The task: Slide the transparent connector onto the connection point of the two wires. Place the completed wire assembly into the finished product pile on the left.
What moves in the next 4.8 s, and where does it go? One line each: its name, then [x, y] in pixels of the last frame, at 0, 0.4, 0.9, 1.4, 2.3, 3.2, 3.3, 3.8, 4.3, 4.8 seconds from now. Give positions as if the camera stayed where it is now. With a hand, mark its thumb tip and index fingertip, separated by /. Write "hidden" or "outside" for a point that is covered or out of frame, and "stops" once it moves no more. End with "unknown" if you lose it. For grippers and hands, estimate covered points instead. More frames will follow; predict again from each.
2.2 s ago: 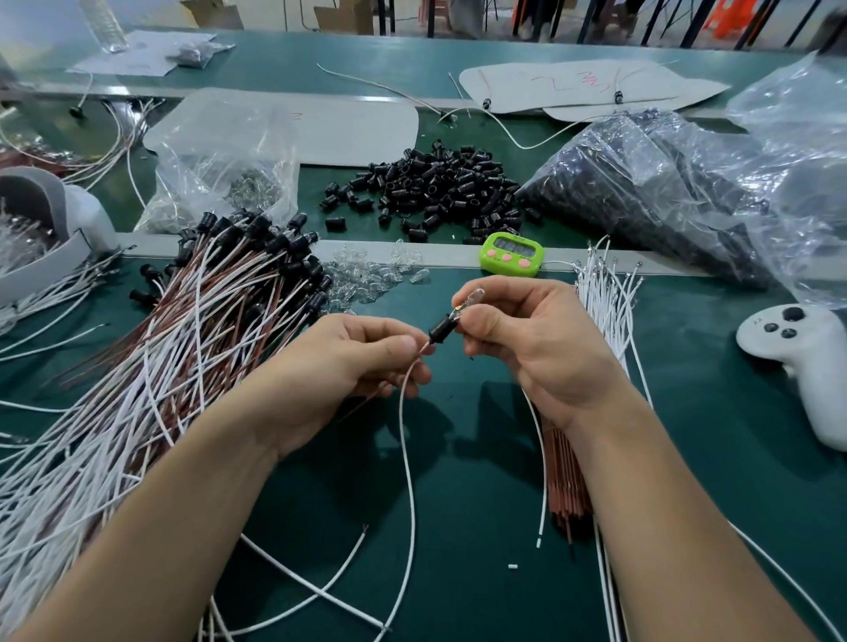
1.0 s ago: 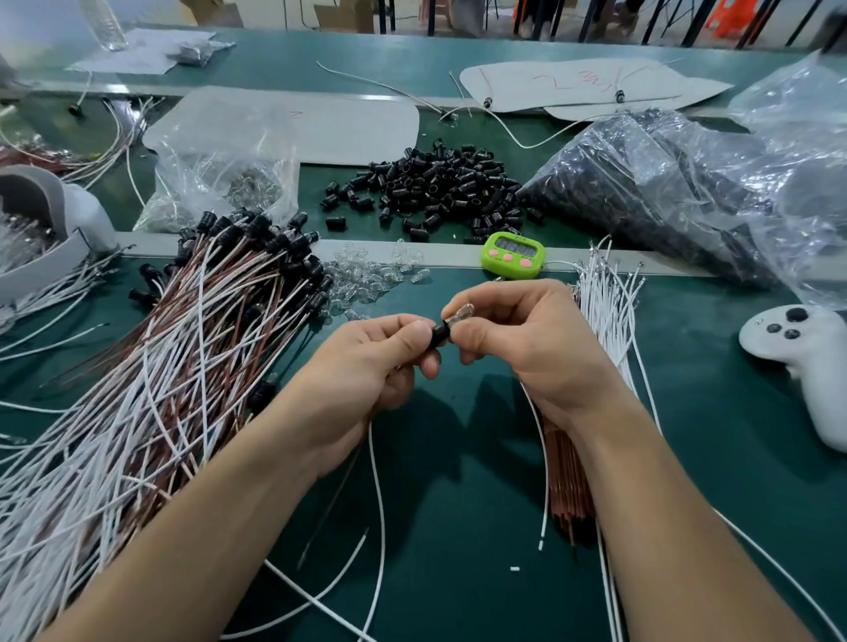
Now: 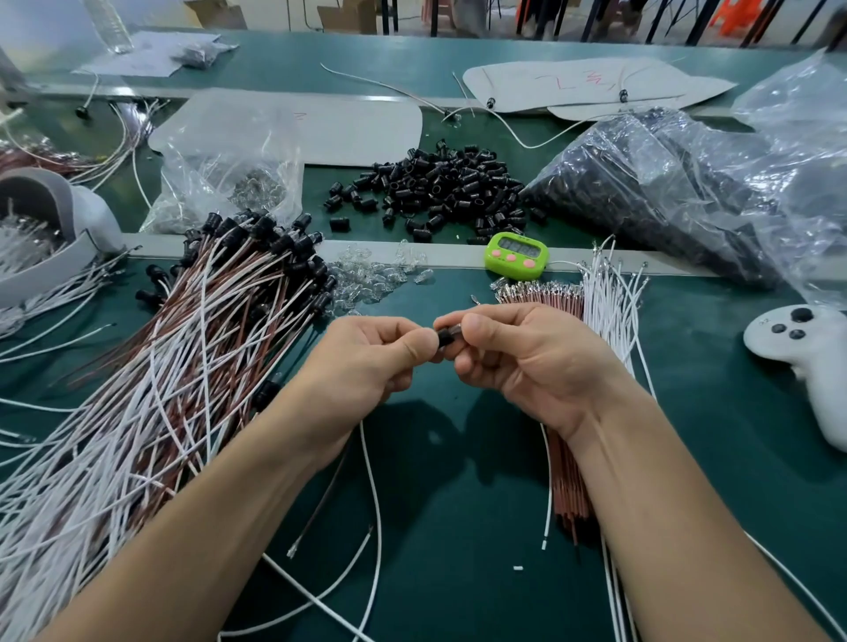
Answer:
brown and white wire assembly with black sleeve: [445, 338] [448, 327] [447, 338] [451, 342] [442, 307] [449, 230] [420, 214] [210, 309] hidden hidden
left hand: [449, 337]/[443, 361] [442, 325]/[438, 351] [441, 346]/[454, 359] [448, 348]/[460, 361] [429, 311]/[449, 349] [379, 254]/[393, 215] [321, 226]/[344, 216] [114, 370]/[117, 368] [204, 322]/[208, 327] [454, 324]/[456, 332]
right hand: [459, 324]/[437, 327] [460, 316]/[440, 320] [458, 326]/[441, 329] [461, 332]/[444, 333] [446, 309]/[423, 310] [531, 208]/[514, 202] [518, 197]/[502, 198] [293, 251]/[298, 264] [396, 319]/[397, 330] [497, 356]/[512, 342]

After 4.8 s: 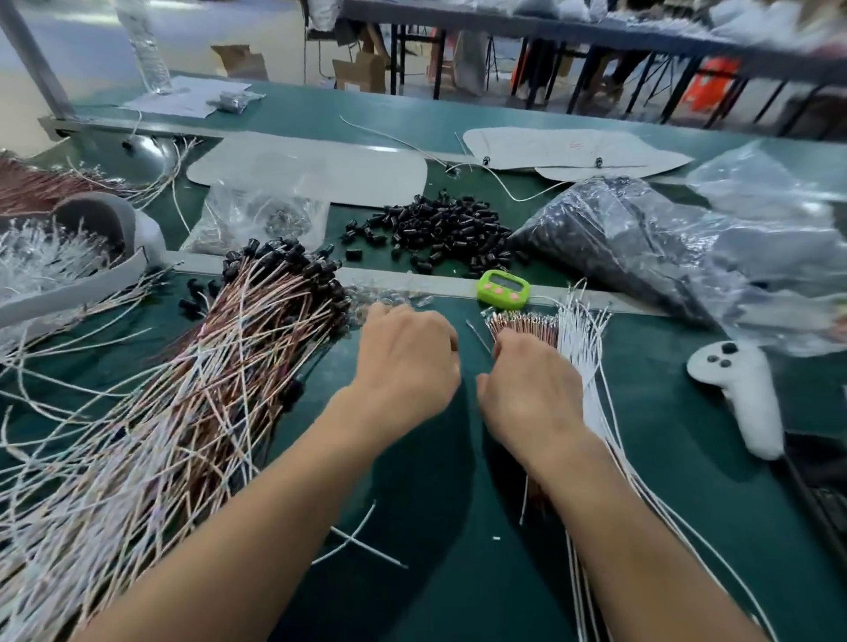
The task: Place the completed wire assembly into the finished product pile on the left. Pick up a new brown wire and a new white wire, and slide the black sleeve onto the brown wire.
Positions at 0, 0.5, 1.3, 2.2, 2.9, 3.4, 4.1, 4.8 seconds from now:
banded bundle of brown wires: [532, 328] [535, 441] [490, 400] [511, 409] [513, 369] [516, 382] [543, 293] [543, 293]
single brown wire: hidden hidden hidden hidden hidden hidden [452, 322] [484, 354]
small bunch of loose brown wires: hidden hidden hidden hidden hidden [452, 347] [456, 418] [460, 400]
short white wire: [525, 496] [525, 496] [448, 464] [483, 475] [454, 422] [453, 402] [480, 421] [480, 421]
left hand: [447, 340]/[448, 347] [440, 325]/[447, 325] [487, 344]/[489, 337] [471, 367]/[493, 365] [492, 351]/[488, 363] [420, 309]/[420, 302] [457, 349]/[449, 353] [447, 324]/[437, 347]
right hand: [482, 369]/[494, 358] [498, 342]/[502, 342] [478, 379]/[469, 379] [485, 373]/[520, 329] [496, 332]/[487, 347] [493, 385]/[496, 366] [448, 333]/[450, 360] [498, 323]/[489, 328]

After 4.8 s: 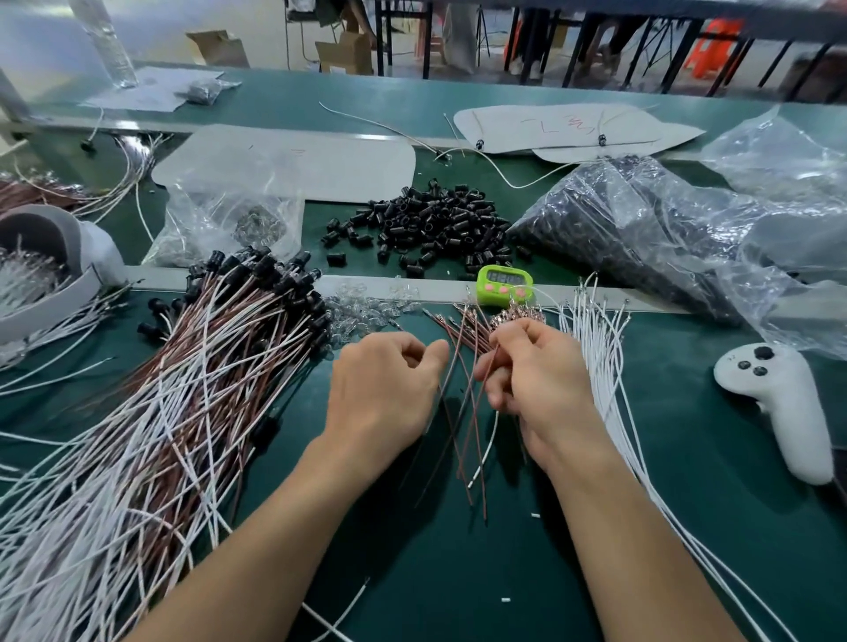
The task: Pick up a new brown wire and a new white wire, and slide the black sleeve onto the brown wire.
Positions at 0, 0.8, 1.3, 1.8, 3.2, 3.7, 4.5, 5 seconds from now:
single brown wire: [487, 373] [511, 293] [500, 308] [500, 308] [505, 319] [532, 325] [545, 344] [477, 349]
black sleeve: hidden hidden hidden hidden [402, 382] [405, 381] [426, 374] [420, 381]
left hand: [443, 341]/[433, 367] [451, 354]/[442, 380] [391, 250]/[420, 251] [401, 235]/[409, 232] [415, 388]/[412, 375] [417, 389]/[421, 372] [441, 387]/[442, 357] [410, 394]/[429, 352]
right hand: [502, 337]/[492, 344] [454, 343]/[446, 350] [464, 339]/[455, 348] [463, 338]/[455, 348] [447, 347]/[459, 339] [433, 360]/[446, 353] [440, 363]/[452, 361] [426, 369]/[424, 368]

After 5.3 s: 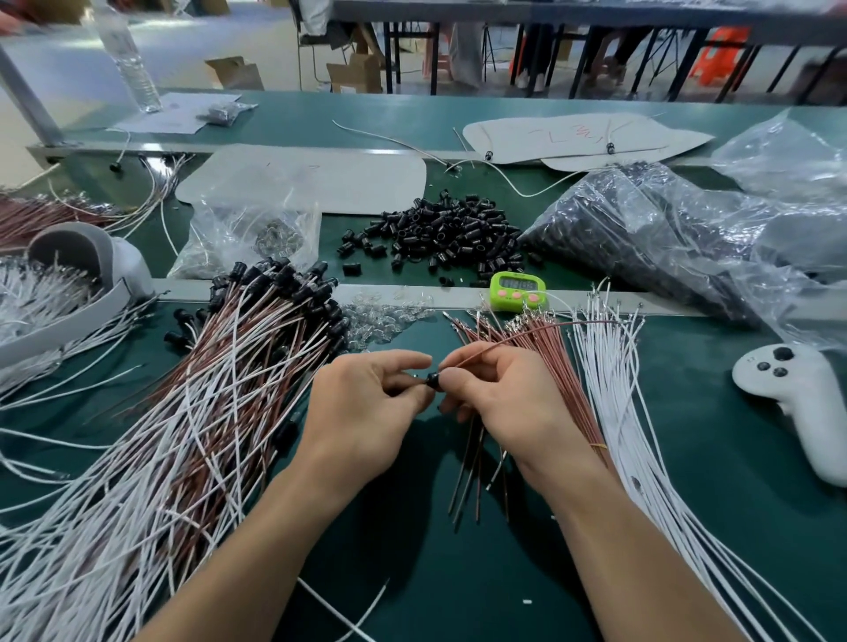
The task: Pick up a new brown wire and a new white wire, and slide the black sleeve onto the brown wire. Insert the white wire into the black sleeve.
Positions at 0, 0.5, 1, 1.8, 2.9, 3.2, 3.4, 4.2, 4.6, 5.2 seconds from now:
single brown wire: [482, 352] [478, 354] [449, 373] [482, 475] [486, 467] [489, 462] [488, 463] [448, 461] [441, 470] [444, 479]
black sleeve: [434, 381] [440, 376] [518, 328] [431, 386] [443, 390] [440, 381] [437, 375] [433, 370] [445, 380] [423, 354]
left hand: [430, 389]/[432, 356] [427, 388]/[432, 345] [383, 404]/[383, 402] [406, 358]/[413, 343] [466, 412]/[460, 373] [463, 404]/[458, 367] [459, 397]/[453, 365] [467, 397]/[444, 360] [467, 404]/[454, 369] [443, 373]/[435, 349]
right hand: [439, 379]/[440, 375] [446, 377]/[451, 375] [524, 332]/[524, 324] [430, 402]/[423, 387] [430, 399]/[438, 368] [426, 398]/[438, 367] [427, 397]/[439, 365] [415, 390]/[427, 397] [417, 405]/[432, 401] [467, 369]/[454, 341]

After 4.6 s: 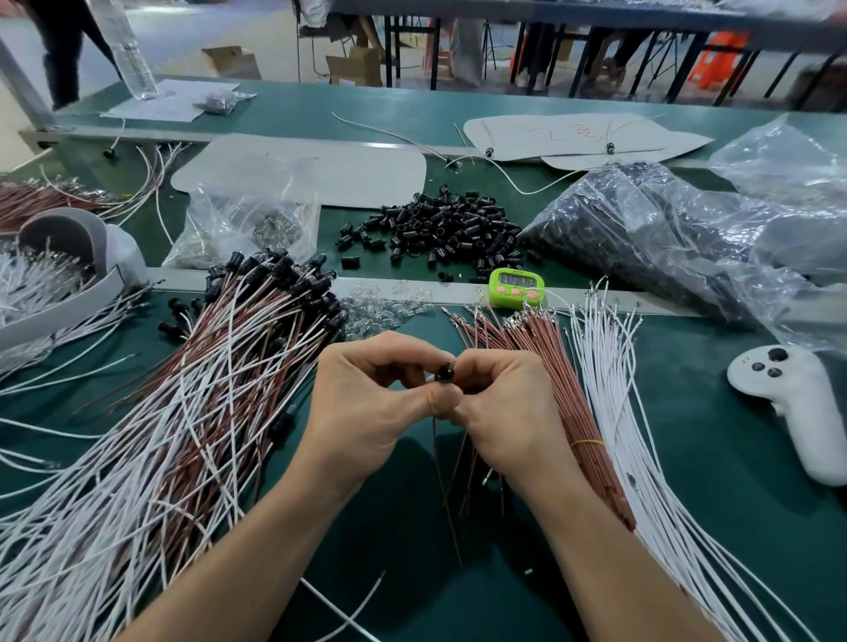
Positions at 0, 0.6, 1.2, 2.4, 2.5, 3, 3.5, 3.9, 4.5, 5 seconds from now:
single brown wire: [438, 463] [440, 473] [438, 483] [441, 496] [441, 497] [436, 490] [434, 500] [434, 500] [416, 513] [412, 518]
black sleeve: [443, 373] [421, 347] [416, 352] [428, 360] [428, 360] [423, 355] [417, 362] [420, 360] [441, 384] [440, 387]
single white wire: hidden hidden hidden [578, 281] [553, 266] [452, 326] [422, 330] [430, 331] [503, 259] [515, 262]
left hand: [466, 398]/[452, 362] [441, 367]/[434, 342] [432, 372]/[422, 354] [443, 377]/[438, 357] [443, 376]/[436, 351] [436, 371]/[431, 353] [429, 376]/[424, 363] [434, 376]/[428, 361] [450, 398]/[453, 380] [451, 402]/[450, 385]
right hand: [414, 399]/[430, 395] [465, 363]/[453, 335] [627, 401]/[634, 412] [585, 221]/[579, 216] [568, 199]/[562, 194] [462, 270]/[458, 271] [454, 430]/[477, 416] [459, 418]/[480, 425] [462, 346]/[463, 332] [466, 347]/[466, 341]

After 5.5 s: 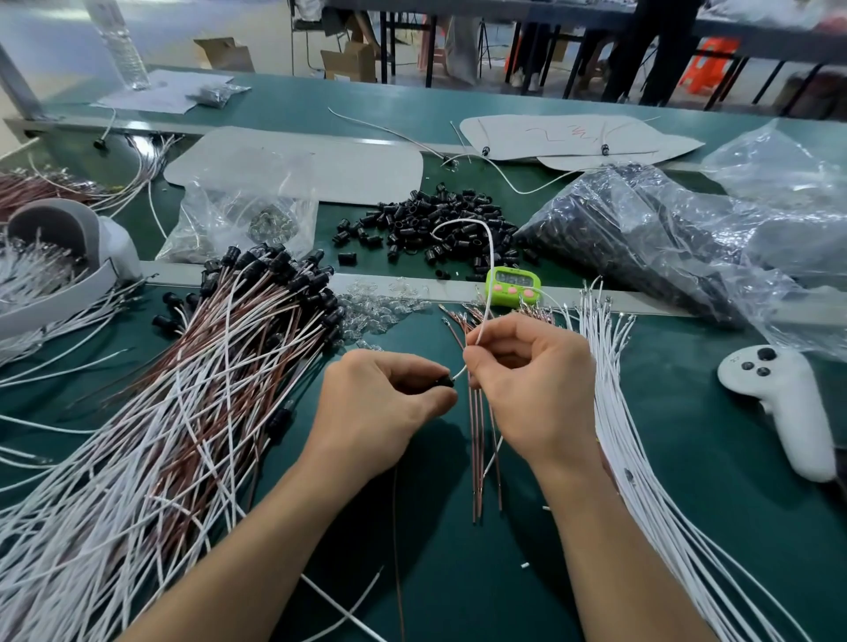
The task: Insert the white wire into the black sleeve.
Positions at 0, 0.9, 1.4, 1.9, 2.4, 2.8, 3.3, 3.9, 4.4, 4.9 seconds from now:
single brown wire: [396, 516] [405, 517] [433, 488] [429, 481] [436, 476] [439, 478] [445, 477] [463, 476] [470, 474] [476, 472]
black sleeve: [445, 383] [457, 376] [443, 371] [429, 366] [424, 363] stops
single white wire: [491, 258] [534, 269] [331, 268] [328, 274] [334, 274] [326, 279] stops
left hand: [456, 392]/[453, 374] [455, 391]/[461, 370] [414, 346]/[408, 339] [426, 366]/[423, 357] [414, 337]/[423, 341] [409, 342]/[407, 346] [406, 338]/[403, 346] [405, 341]/[409, 357] [412, 346]/[414, 360] [406, 331]/[403, 354]
right hand: [466, 350]/[467, 344] [452, 356]/[460, 366] [415, 399]/[418, 411] [418, 377]/[418, 381] [424, 378]/[420, 373] [423, 374]/[413, 366] [419, 378]/[410, 378] stops

